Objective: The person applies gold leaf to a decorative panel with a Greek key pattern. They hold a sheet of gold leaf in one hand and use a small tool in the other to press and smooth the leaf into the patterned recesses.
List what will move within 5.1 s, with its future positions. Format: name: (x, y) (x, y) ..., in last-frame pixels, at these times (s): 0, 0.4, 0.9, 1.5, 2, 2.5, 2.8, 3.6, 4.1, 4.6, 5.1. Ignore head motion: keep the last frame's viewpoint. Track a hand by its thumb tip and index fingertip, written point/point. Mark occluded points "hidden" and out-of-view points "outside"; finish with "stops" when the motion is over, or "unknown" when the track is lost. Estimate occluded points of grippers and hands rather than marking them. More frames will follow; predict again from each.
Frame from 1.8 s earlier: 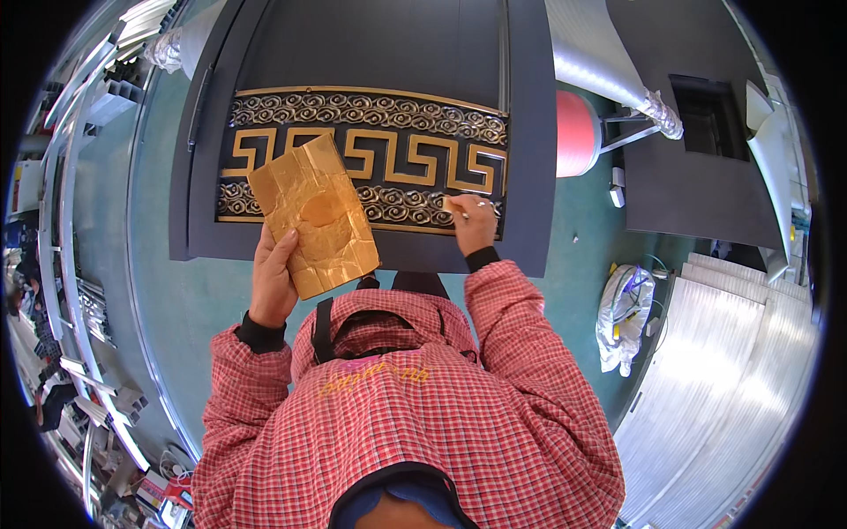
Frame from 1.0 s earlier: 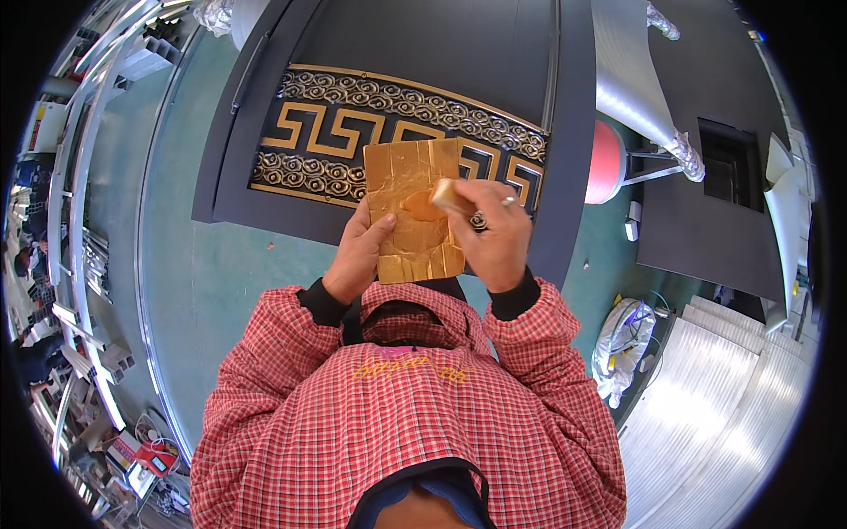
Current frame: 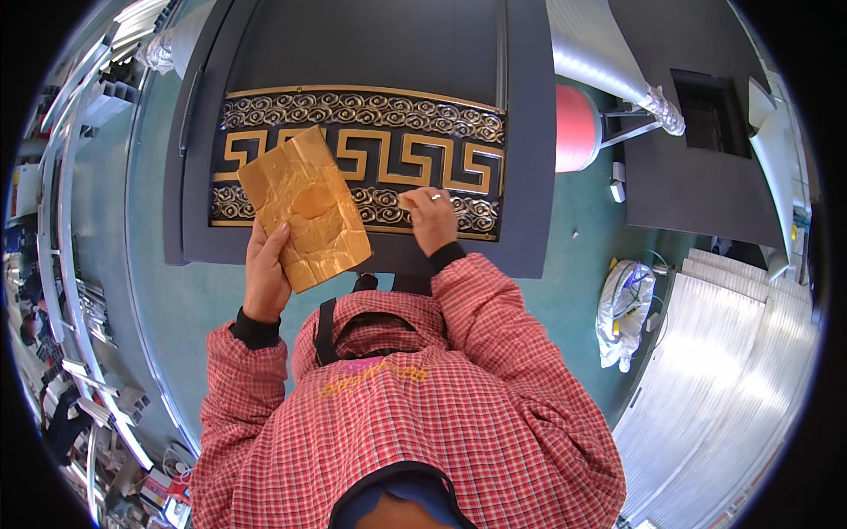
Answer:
gold-coated rectangular sheet: (306, 209) (276, 211) (233, 232) (222, 254) (285, 211) (238, 195) (180, 199) (167, 201) (174, 192) (196, 170) (203, 167)
small sponge applicator: (406, 202) (425, 218) (439, 206) (441, 208) (300, 189) (300, 133) (272, 116) (313, 110) (377, 112) (380, 124) (363, 125)
left hand: (279, 225)/(278, 198) (253, 229)/(252, 204) (216, 254)/(211, 229) (212, 276)/(205, 252) (262, 227)/(260, 201) (221, 212)/(217, 191) (167, 217)/(167, 202) (155, 217)/(157, 203) (161, 208)/(163, 193) (180, 184)/(184, 166) (185, 179)/(190, 161)
right hand: (424, 203)/(417, 198) (441, 221)/(436, 216) (451, 210)/(443, 202) (443, 205)/(438, 200) (315, 198)/(301, 176) (312, 136)/(300, 120) (277, 120)/(273, 106) (311, 116)/(305, 105) (372, 118)/(367, 106) (382, 126)/(373, 121) (360, 127)/(353, 122)

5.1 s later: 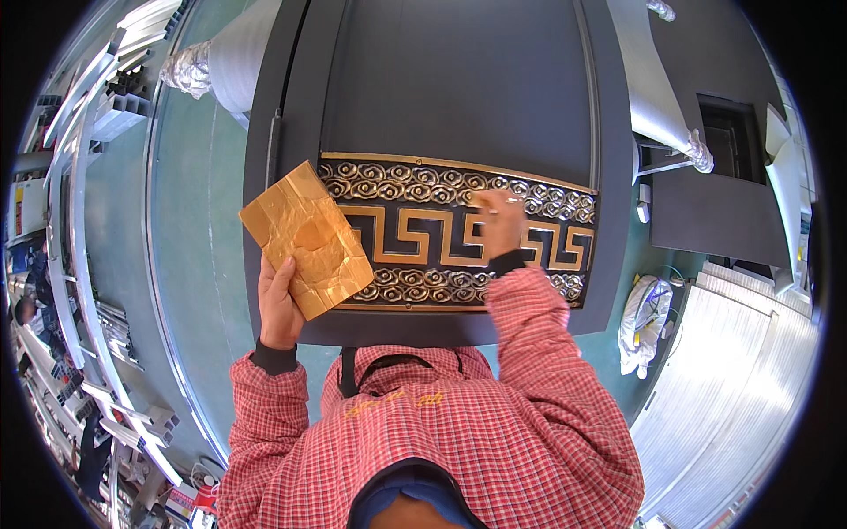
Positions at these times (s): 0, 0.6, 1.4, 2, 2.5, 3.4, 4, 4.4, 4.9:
gold-coated rectangular sheet: (307, 241) (319, 232) (400, 224) (361, 219) (367, 212) (368, 205) (377, 201) stops
small sponge applicator: (479, 200) (467, 198) (425, 211) (460, 192) (492, 202) (588, 193) (531, 181) (522, 177) (413, 208)
left hand: (288, 258)/(285, 231) (298, 250)/(295, 223) (378, 233)/(376, 204) (341, 235)/(339, 207) (347, 227)/(343, 199) (348, 220)/(344, 194) (356, 216)/(352, 190) (351, 218)/(348, 190) (355, 216)/(356, 190)
right hand: (475, 201)/(469, 195) (473, 201)/(467, 193) (442, 221)/(437, 199) (483, 195)/(476, 186) (508, 207)/(500, 200) (581, 190)/(588, 187) (525, 183)/(532, 179) (516, 179)/(524, 172) (423, 213)/(425, 197)

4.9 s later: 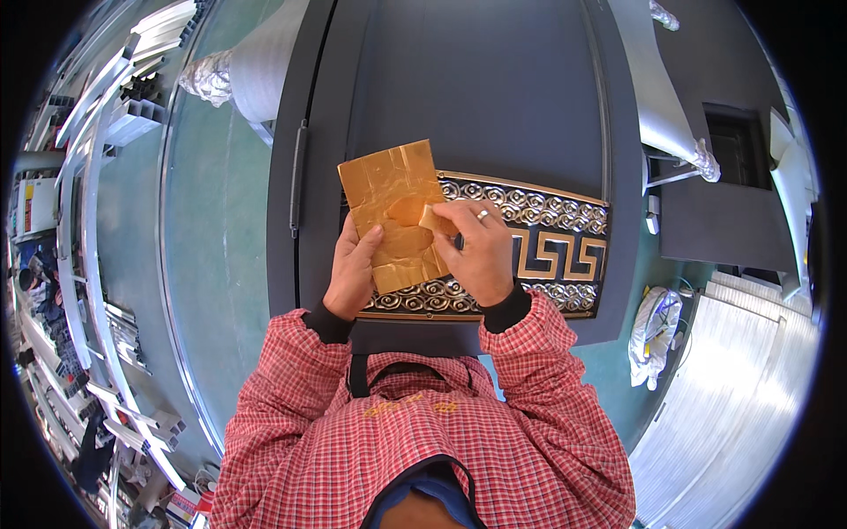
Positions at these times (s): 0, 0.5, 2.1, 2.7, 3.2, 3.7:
gold-coated rectangular sheet: (396, 216) (347, 210) (274, 207) (259, 215) stops
small sponge applicator: (434, 218) (533, 198) (439, 176) (393, 175) (413, 170) (410, 176)
left hand: (377, 227)/(376, 201) (327, 227)/(325, 200) (251, 222)/(254, 197) (238, 231)/(240, 207) stops
right hand: (443, 224)/(445, 207) (531, 197)/(540, 192) (438, 176)/(446, 172) (392, 174)/(400, 168) (404, 172)/(414, 165) (412, 176)/(422, 171)

